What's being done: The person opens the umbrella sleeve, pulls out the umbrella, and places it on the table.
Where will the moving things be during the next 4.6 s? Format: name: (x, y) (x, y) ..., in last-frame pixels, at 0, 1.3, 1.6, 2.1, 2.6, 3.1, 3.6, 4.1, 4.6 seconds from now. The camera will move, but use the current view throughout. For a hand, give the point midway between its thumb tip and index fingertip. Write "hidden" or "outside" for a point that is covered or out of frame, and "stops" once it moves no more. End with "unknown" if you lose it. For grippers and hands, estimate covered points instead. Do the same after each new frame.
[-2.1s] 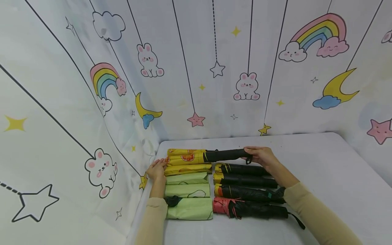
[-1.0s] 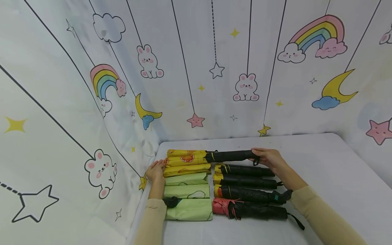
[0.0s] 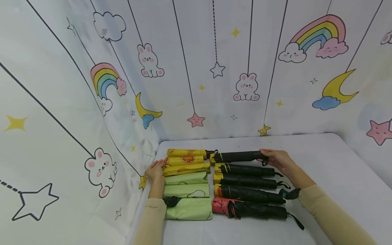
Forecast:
left hand: (161, 162) (162, 161) (163, 161) (162, 159) (160, 156) (160, 153) (162, 152) (166, 152) (167, 153)
right hand: (262, 152) (266, 159) (267, 159) (265, 157) (250, 150) (231, 150) (222, 151) (215, 153) (214, 155)

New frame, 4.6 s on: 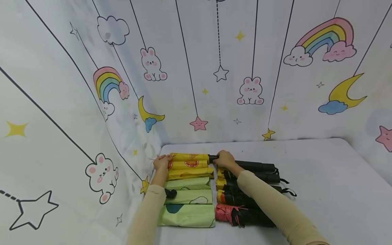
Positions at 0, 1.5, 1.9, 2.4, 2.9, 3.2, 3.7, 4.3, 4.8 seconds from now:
left hand: (169, 156) (165, 156) (161, 157) (163, 155) (162, 156) (160, 156) stops
right hand: (216, 159) (210, 152) (210, 153) (211, 153) (211, 153) (213, 152) (215, 151) (218, 151) (221, 150)

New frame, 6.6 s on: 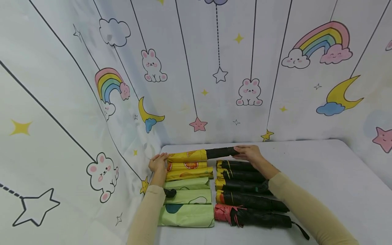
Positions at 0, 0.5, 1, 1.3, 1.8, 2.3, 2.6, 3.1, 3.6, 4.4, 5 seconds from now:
black folded umbrella with yellow trim: (221, 152) (223, 153) (223, 152) (224, 152) (227, 152) (230, 152) (232, 151) (238, 152) (243, 154) (245, 157) (245, 157)
right hand: (237, 148) (240, 148) (241, 148) (243, 148) (248, 148) (253, 148) (256, 147) (262, 148) (267, 150) (269, 155) (270, 157)

